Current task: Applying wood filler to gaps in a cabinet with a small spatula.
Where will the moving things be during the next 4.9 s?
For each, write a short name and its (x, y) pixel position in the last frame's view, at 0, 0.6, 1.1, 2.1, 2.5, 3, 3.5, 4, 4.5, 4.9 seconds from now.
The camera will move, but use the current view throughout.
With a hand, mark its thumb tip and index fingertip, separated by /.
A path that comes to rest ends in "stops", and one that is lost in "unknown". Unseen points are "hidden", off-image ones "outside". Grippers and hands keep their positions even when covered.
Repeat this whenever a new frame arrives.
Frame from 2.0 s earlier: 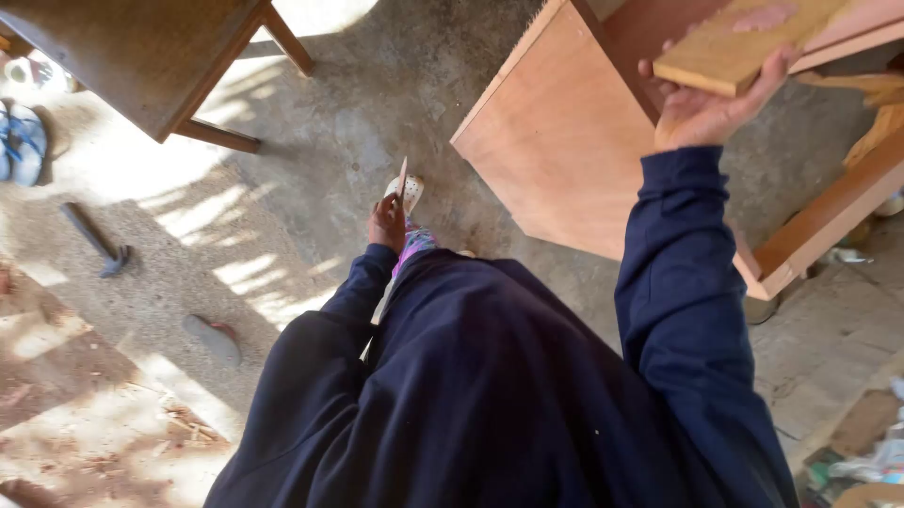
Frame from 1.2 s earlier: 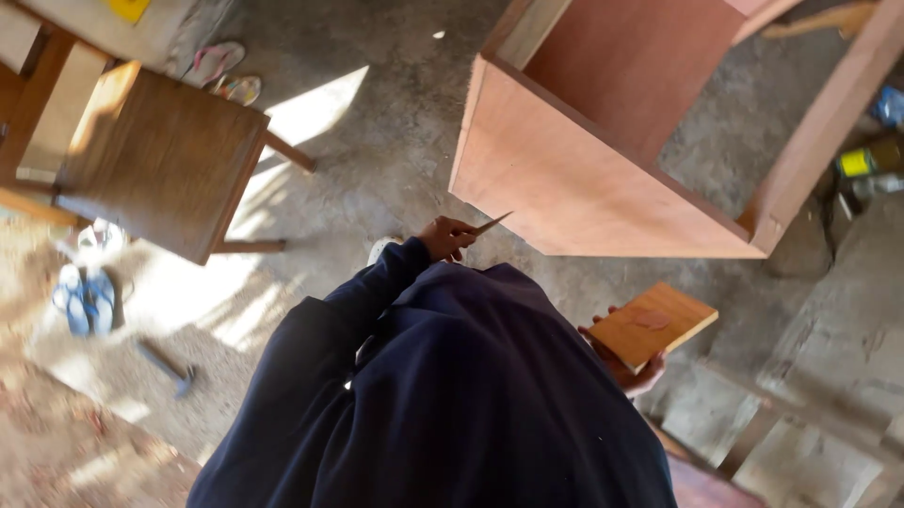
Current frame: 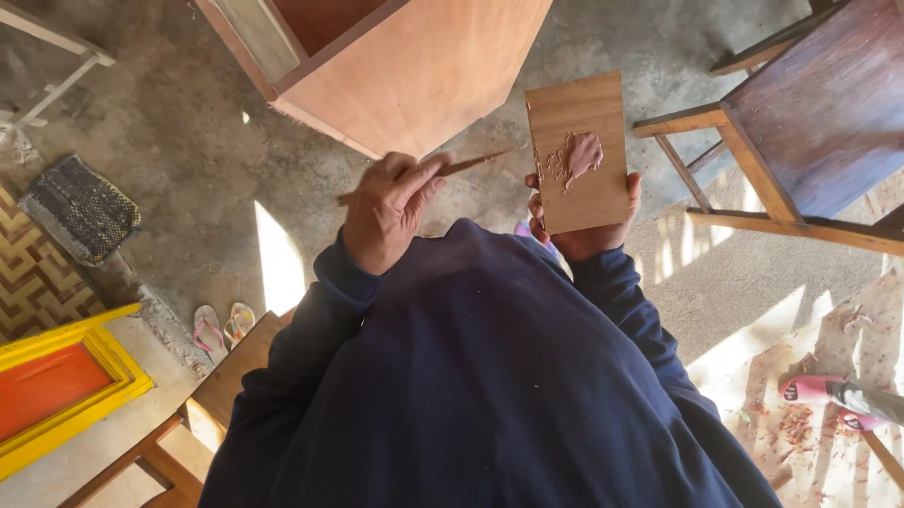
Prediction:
wooden-handled knife used as a spatula: (431, 174) (564, 79) (622, 1) outside outside (547, 119) (454, 89) (439, 59) (428, 60) (428, 61)
small wooden board with pink filler: (578, 152) (699, 43) outside outside outside outside outside outside stops
left hand: (446, 185)/(454, 154) (596, 93)/(603, 50) (661, 14)/outside outside outside (557, 134)/(548, 110) (453, 93)/(442, 91) (432, 67)/(420, 67) (425, 65)/(413, 67) (424, 65)/(412, 67)
right hand: (645, 173)/(560, 152) (815, 27)/(668, 46) outside outside outside outside outside outside outside outside

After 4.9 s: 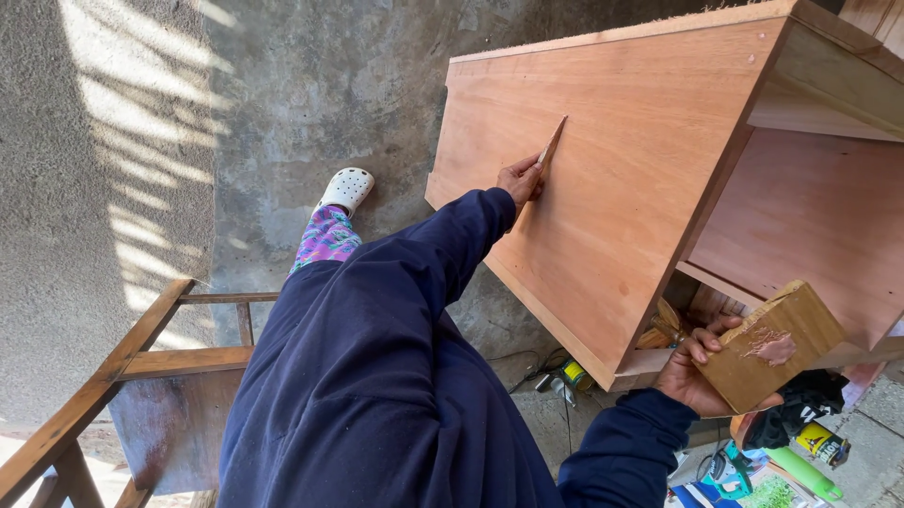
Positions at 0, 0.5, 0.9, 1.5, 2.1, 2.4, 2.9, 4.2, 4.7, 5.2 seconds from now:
wooden-handled knife used as a spatula: (540, 168) (539, 167) (544, 163) (540, 161) (545, 161) (546, 162) (545, 165) (543, 171) (515, 165) (460, 237)
left hand: (542, 163)/(547, 153) (543, 162)/(545, 150) (546, 167)/(540, 150) (545, 159)/(542, 145) (548, 162)/(546, 148) (550, 164)/(546, 150) (548, 167)/(548, 153) (547, 163)/(551, 151) (514, 151)/(519, 143) (462, 220)/(472, 222)

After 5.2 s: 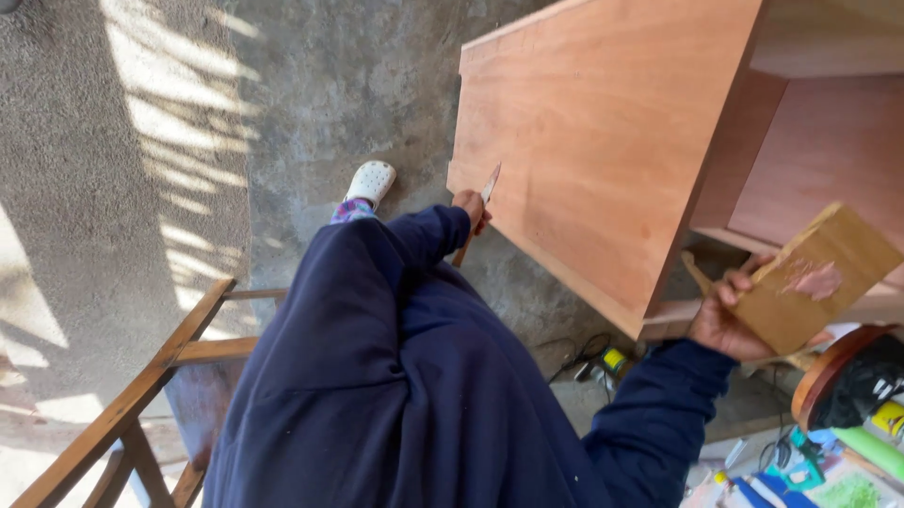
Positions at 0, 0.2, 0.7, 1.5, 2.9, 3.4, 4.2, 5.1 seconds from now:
wooden-handled knife used as a spatula: (477, 213) (478, 211) (502, 247) (521, 254) (505, 274) (516, 308) (689, 497) (692, 507)
small wooden board with pink filler: (816, 278) (802, 263) (781, 245) (784, 270) (801, 252) (788, 253) (776, 456) (794, 489)
left hand: (477, 195)/(488, 197) (481, 198)/(487, 202) (499, 246)/(504, 234) (519, 251)/(521, 239) (504, 267)/(510, 250) (514, 305)/(518, 288) (681, 486)/outside (687, 499)/outside
right hand: (833, 339)/(797, 258) (839, 329)/(787, 254) (833, 291)/(763, 226) (815, 285)/(776, 225) (857, 292)/(785, 223) (839, 283)/(776, 233) (812, 480)/(767, 459) outside/(797, 491)

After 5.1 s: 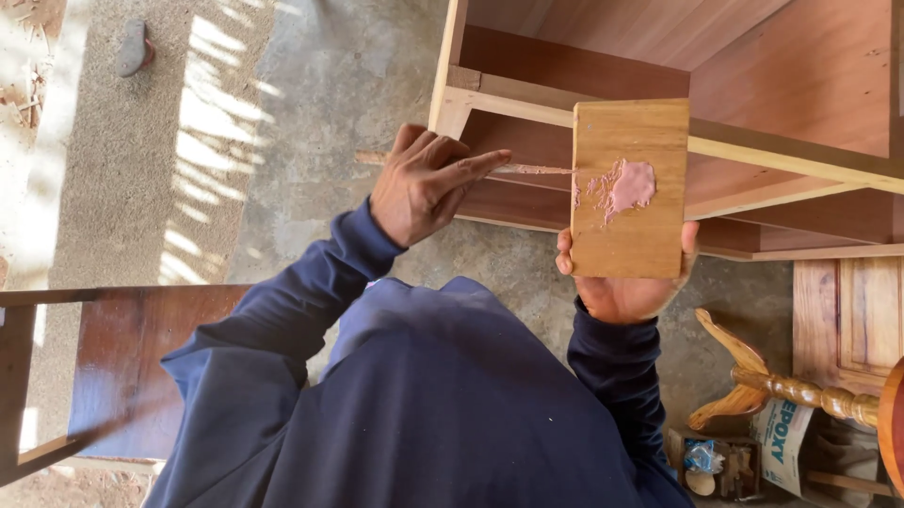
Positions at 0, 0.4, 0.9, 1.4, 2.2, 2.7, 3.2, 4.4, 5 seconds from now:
wooden-handled knife used as a spatula: (466, 165) (461, 151) (462, 166) (444, 219) (404, 180) (434, 189) (442, 189) (439, 178) (442, 181)
small wooden board with pink filler: (629, 188) (625, 190) (615, 190) (597, 183) (635, 6) (633, 32) (617, 25) (614, 21) (614, 18)
left hand: (470, 174)/(506, 152) (468, 158)/(500, 140) (472, 173)/(499, 161) (452, 213)/(475, 216) (400, 169)/(411, 170) (429, 184)/(436, 175) (439, 185)/(444, 176) stops
right hand: (699, 227)/(627, 181) (705, 220)/(629, 178) (693, 211)/(614, 186) (665, 194)/(601, 167) (688, 1)/outside (654, 15)/outside (641, 10)/outside (632, 3)/outside outside

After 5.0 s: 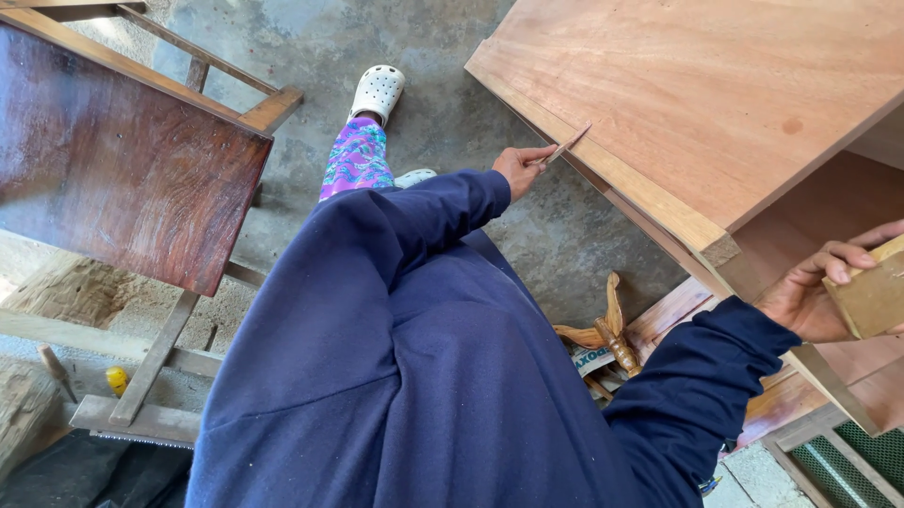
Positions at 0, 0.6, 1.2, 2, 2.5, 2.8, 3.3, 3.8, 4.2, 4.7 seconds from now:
wooden-handled knife used as a spatula: (547, 161) (545, 160) (539, 160) (535, 169) (547, 162) (545, 162) (545, 163) (525, 156) (496, 156) (489, 128)
small wooden board with pink filler: (873, 289) (864, 296) (871, 298) (868, 301) (866, 307) (864, 306) (862, 307) (862, 307) (860, 311) (896, 285)
left hand: (542, 165)/(554, 147) (541, 163)/(555, 144) (537, 165)/(552, 146) (532, 172)/(550, 157) (546, 163)/(562, 149) (542, 164)/(559, 151) (541, 159)/(557, 146) (529, 147)/(543, 131) (496, 138)/(509, 128) (493, 114)/(500, 109)
right hand: outside/(901, 234) (894, 315)/(897, 234) outside/(902, 233) outside/(901, 239) (895, 319)/(896, 251) (897, 317)/(898, 248) (893, 319)/(898, 252) (894, 323)/(901, 252) (896, 320)/(894, 259) outside

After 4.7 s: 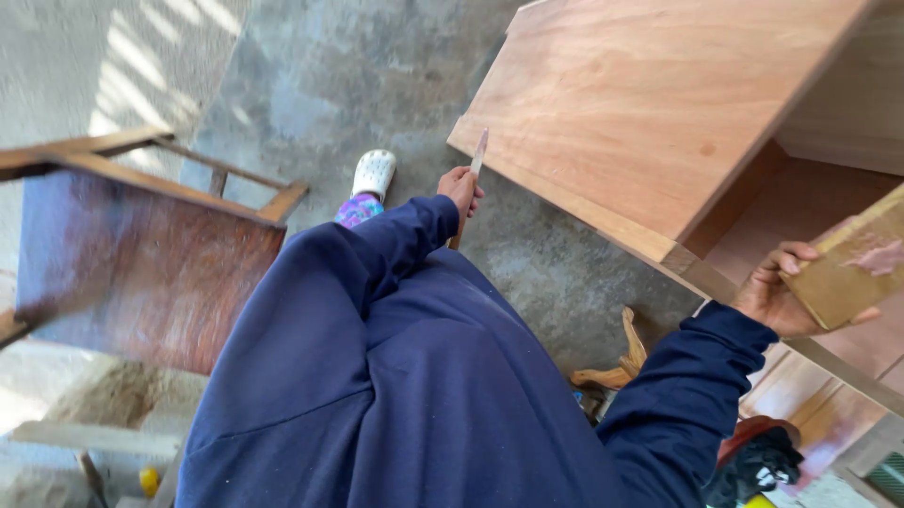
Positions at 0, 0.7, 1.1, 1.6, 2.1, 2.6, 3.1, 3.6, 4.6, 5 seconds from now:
wooden-handled knife used as a spatula: (470, 186) (604, 173) (720, 347) (771, 450) (822, 487) (810, 484) (794, 464) (771, 436) (771, 454) (826, 497)
small wooden board with pink filler: (856, 262) (859, 247) (816, 344) (782, 448) (810, 468) (829, 467) (823, 477) (831, 493) (821, 498) outside
left hand: (471, 174)/(477, 169) (594, 182)/(627, 148) (699, 348)/(752, 339) (750, 439)/(810, 459) (799, 473)/(864, 507) (789, 470)/(846, 504) (773, 456)/(823, 485) (745, 427)/(799, 459) (759, 443)/(796, 459) (811, 490)/outside
right hand: (882, 313)/(855, 236) (861, 307)/(855, 230) (821, 392)/(817, 345) (785, 482)/(794, 441) (813, 503)/(822, 464) (832, 499)/(842, 467) outside/(828, 477) outside/(830, 501) outside/(823, 496) outside

